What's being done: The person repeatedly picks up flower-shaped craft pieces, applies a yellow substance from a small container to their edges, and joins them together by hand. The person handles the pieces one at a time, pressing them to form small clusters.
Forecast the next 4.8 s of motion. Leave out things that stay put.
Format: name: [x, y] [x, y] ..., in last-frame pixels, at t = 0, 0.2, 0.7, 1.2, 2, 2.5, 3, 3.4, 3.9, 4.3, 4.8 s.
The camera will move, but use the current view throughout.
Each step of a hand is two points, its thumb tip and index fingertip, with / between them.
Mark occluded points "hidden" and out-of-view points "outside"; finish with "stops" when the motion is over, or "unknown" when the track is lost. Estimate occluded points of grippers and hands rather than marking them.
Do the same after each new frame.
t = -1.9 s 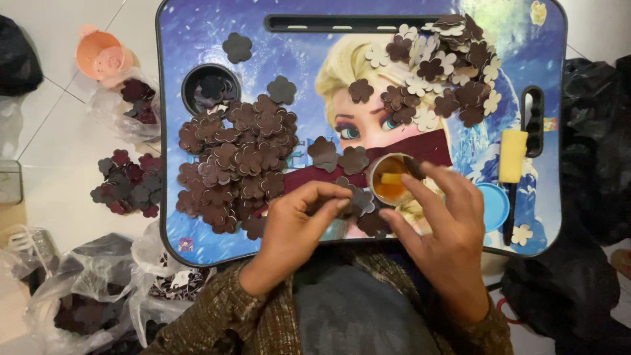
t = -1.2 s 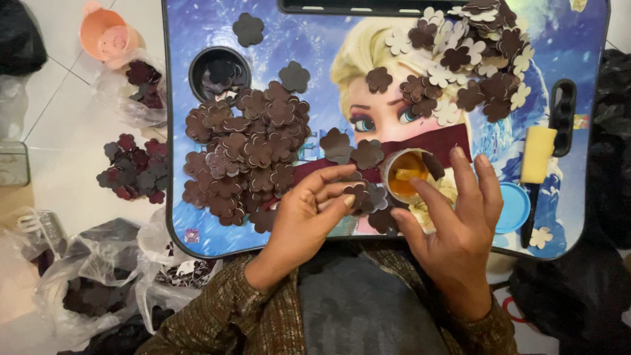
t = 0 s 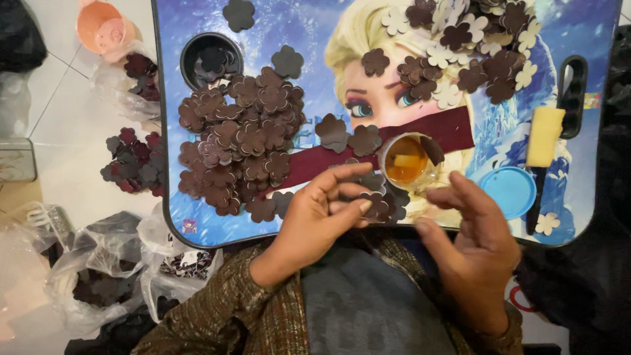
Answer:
small brown flower cutout: [376, 207] [386, 212] [389, 215] [444, 201] [442, 188] stops
small brown flower cutout with white back: [375, 62] [375, 62] [375, 62] [375, 62] [361, 77] [354, 183] [364, 195] [362, 198] [363, 198] [368, 233] [398, 219]
left hand: [363, 204]/[366, 167] [372, 212]/[378, 176] [375, 215]/[380, 177] [366, 146]/[367, 110] [350, 76]/[348, 67] [341, 178]/[346, 146] [351, 192]/[352, 148] [353, 195]/[349, 145] [352, 195]/[351, 149] [356, 227]/[370, 192] [360, 171]/[361, 156]
right hand: [419, 221]/[457, 172] [399, 226]/[434, 170] [413, 221]/[437, 171] [453, 212]/[503, 165] [471, 201]/[497, 166] [383, 204]/[372, 187] [383, 212]/[366, 195] [380, 206]/[367, 189] [423, 197]/[417, 182] [386, 234]/[400, 196] [415, 227]/[431, 193]

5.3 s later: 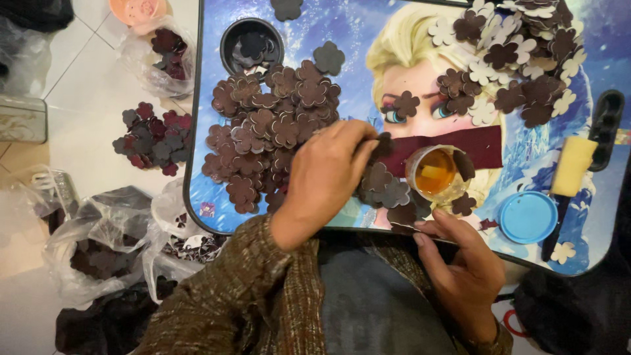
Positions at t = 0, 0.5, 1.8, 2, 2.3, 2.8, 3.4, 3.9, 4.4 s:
small brown flower cutout with white back: [404, 228] [396, 229] [394, 231] [412, 235] [411, 239] [401, 232] [393, 249] [398, 222] [393, 218]
large brown flower cutout: [378, 177] hidden hidden hidden hidden [377, 184] [387, 198] [394, 217] [391, 215]
left hand: [376, 147]/[370, 138] [375, 200]/[378, 180] [342, 187]/[342, 172] [374, 216]/[375, 192] [386, 213]/[384, 199] [359, 174]/[364, 177] [366, 193]/[379, 182] [375, 206]/[394, 198] [371, 203]/[390, 192]
right hand: [420, 238]/[440, 209] [411, 238]/[431, 208] [409, 228]/[428, 192] [427, 235]/[455, 201] [426, 240]/[454, 206] [416, 235]/[447, 198] [412, 247]/[433, 193] [420, 226]/[448, 182] [415, 222]/[446, 178]

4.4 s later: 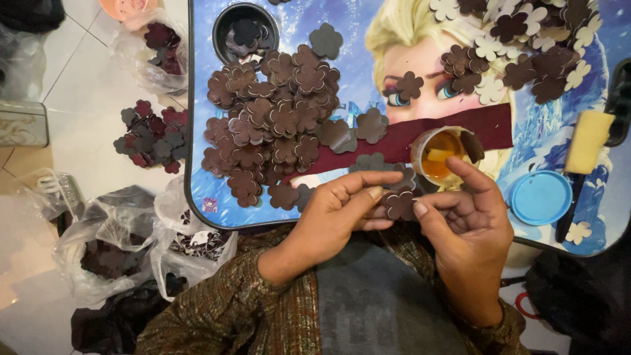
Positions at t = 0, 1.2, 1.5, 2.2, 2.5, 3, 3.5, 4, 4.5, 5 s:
small brown flower cutout with white back: [399, 205] [396, 207] [397, 208] [403, 201] [399, 206] [399, 210] [389, 195] [396, 197] hidden hidden
large brown flower cutout: [397, 202] [396, 202] [396, 203] [402, 198] [399, 203] [399, 208] [388, 193] [395, 197] hidden hidden
left hand: [376, 192]/[396, 179] [386, 205]/[389, 168] [388, 205]/[390, 168] [394, 216]/[392, 163] [390, 210]/[387, 162] [393, 213]/[395, 169] [380, 197]/[373, 151] [389, 204]/[389, 160] [319, 91]/[302, 40] [338, 187]/[338, 168]
right hand: [423, 208]/[453, 162] [415, 209]/[441, 162] [413, 212]/[443, 160] [421, 209]/[450, 160] [440, 199]/[463, 157] [414, 205]/[450, 147] [423, 201]/[453, 149] [410, 204]/[448, 141] [430, 191]/[478, 133] [486, 178]/[550, 137]

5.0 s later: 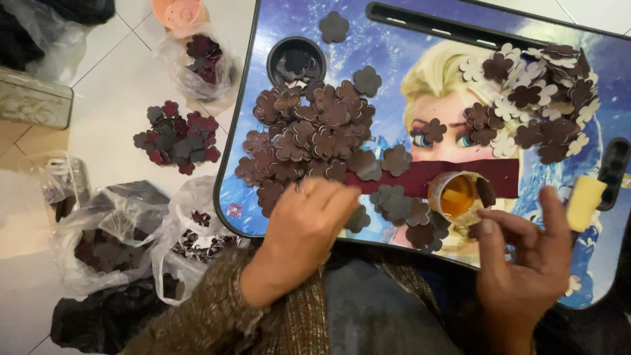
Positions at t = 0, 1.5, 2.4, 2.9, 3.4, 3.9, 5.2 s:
large dark flower cutout: [396, 160] hidden [398, 206] [396, 212] [415, 214] [433, 218] hidden
left hand: [351, 211]/[354, 192] [359, 199]/[367, 171] [377, 206]/[378, 175] [373, 211]/[375, 202] [367, 208]/[368, 200] [387, 229]/[390, 215] [390, 237]/[387, 227]
right hand: [487, 222]/[548, 194] [390, 177]/[398, 130] [418, 199]/[480, 142] [423, 204]/[490, 153] [433, 227]/[475, 172] [450, 227]/[457, 176] [416, 231]/[466, 186]

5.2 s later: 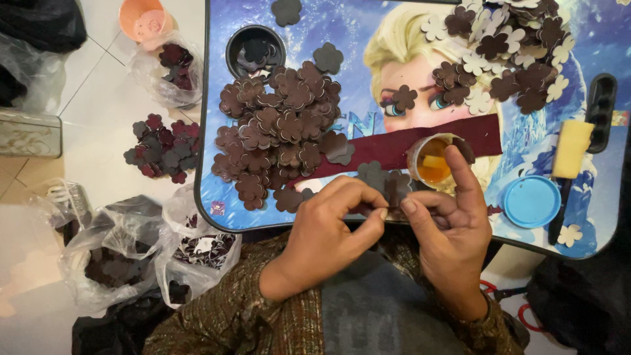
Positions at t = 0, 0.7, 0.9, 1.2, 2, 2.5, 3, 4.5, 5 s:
large dark gray flower cutout: hidden hidden hidden hidden [370, 213] [352, 211] hidden hidden hidden
large dark brown flower cutout: hidden hidden hidden hidden [398, 205] [393, 213] [379, 217] [371, 185] [371, 185]
left hand: [380, 214]/[376, 204] [384, 217]/[376, 202] [381, 213]/[375, 201] [357, 198]/[354, 190] [356, 220]/[353, 218] [347, 213]/[350, 205] [359, 217]/[355, 217] [336, 189]/[346, 169] [358, 212]/[362, 196]
right hand: [409, 205]/[453, 152] [404, 215]/[455, 158] [400, 216]/[453, 160] [440, 209]/[503, 161] [391, 243]/[418, 221] [401, 230]/[436, 181] [426, 220]/[458, 174] [397, 225]/[444, 168] [430, 201]/[477, 161]

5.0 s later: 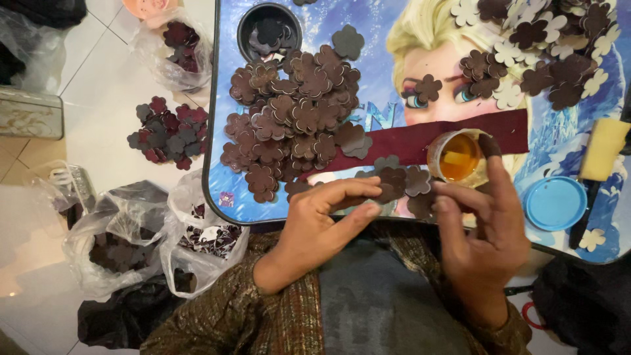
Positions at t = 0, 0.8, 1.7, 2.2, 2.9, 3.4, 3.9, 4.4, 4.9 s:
small white flower cutout: hidden hidden hidden hidden [415, 207] [374, 201] [374, 190] [386, 190] [403, 199]
left hand: [369, 206]/[373, 190] [358, 195]/[332, 139] [352, 221]/[342, 221] [345, 213]/[339, 213] [374, 217]/[382, 195] [365, 195]/[370, 177] [363, 193]/[370, 165] [372, 190]/[374, 157] [386, 202]/[395, 162]
right hand: [444, 198]/[498, 158] [482, 201]/[538, 172] [570, 123]/outside [516, 103]/[560, 43] [419, 231]/[425, 214] [413, 194]/[441, 166] [421, 203]/[453, 178] [419, 215]/[446, 198] [431, 223]/[415, 202]

